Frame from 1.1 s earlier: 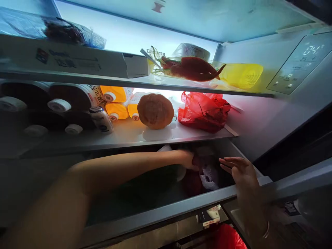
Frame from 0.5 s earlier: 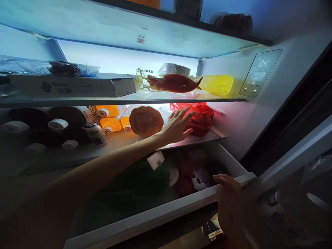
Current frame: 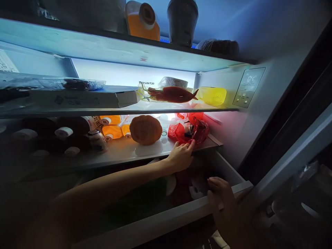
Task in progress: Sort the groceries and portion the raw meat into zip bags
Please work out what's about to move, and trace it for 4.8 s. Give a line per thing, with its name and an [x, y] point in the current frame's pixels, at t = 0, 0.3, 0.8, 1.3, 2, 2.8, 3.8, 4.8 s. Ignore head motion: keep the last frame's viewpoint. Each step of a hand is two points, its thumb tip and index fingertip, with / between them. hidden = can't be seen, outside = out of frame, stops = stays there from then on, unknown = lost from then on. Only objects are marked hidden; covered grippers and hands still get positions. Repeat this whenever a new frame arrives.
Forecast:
white fridge drawer: [174, 216] [164, 224] [164, 224] [156, 222] [168, 175] [145, 187] hidden hidden
left hand: [192, 156]/[194, 142] [185, 156]/[185, 147] [190, 149]/[192, 143] [167, 141]/[175, 132] [120, 216]/[117, 195] [169, 225]/[170, 201] unknown
right hand: [211, 191]/[209, 181] [207, 181]/[205, 170] [218, 193]/[219, 183] [191, 201]/[195, 207] [177, 157]/[180, 153] outside/[204, 243] unknown

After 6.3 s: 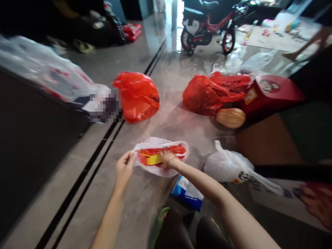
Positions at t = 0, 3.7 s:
right hand: [159, 162]/[157, 155] [235, 76]/[239, 62]

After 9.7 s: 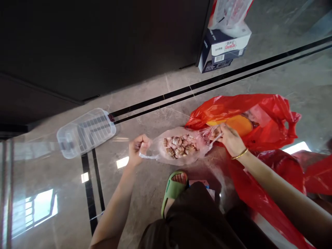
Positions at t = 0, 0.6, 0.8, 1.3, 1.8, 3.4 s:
left hand: [144, 141]/[143, 147] [173, 175]/[171, 163] [180, 183]/[176, 167] [178, 189]/[171, 176] [170, 183]/[167, 165] [171, 184]/[168, 166]
right hand: [225, 120]/[223, 130] [213, 149]/[213, 148] [193, 159]/[187, 155] [188, 161]/[183, 159] [212, 152]/[208, 132] [213, 164]/[205, 144]

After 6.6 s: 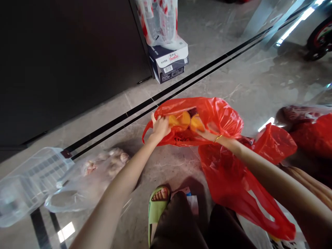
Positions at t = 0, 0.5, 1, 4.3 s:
red bag with orange-lidded tubs: [196, 122] [197, 115] [198, 113] [200, 108]
pale pink bag of dark food: [197, 111] [197, 111] [206, 89] [180, 171]
left hand: [167, 123]/[170, 115] [186, 110]/[189, 104] [198, 109]/[190, 88] [165, 177]/[166, 160]

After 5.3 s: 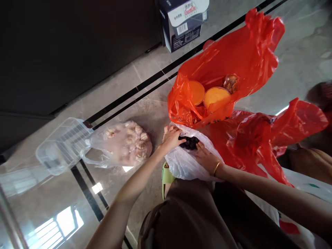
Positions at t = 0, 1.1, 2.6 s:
pale pink bag of dark food: [190, 152] [187, 145] [192, 146]
left hand: [186, 140]/[182, 136] [175, 134]/[176, 135] [181, 130]/[183, 130]
right hand: [199, 161]/[191, 155] [190, 129]/[191, 115] [207, 146]/[206, 141]

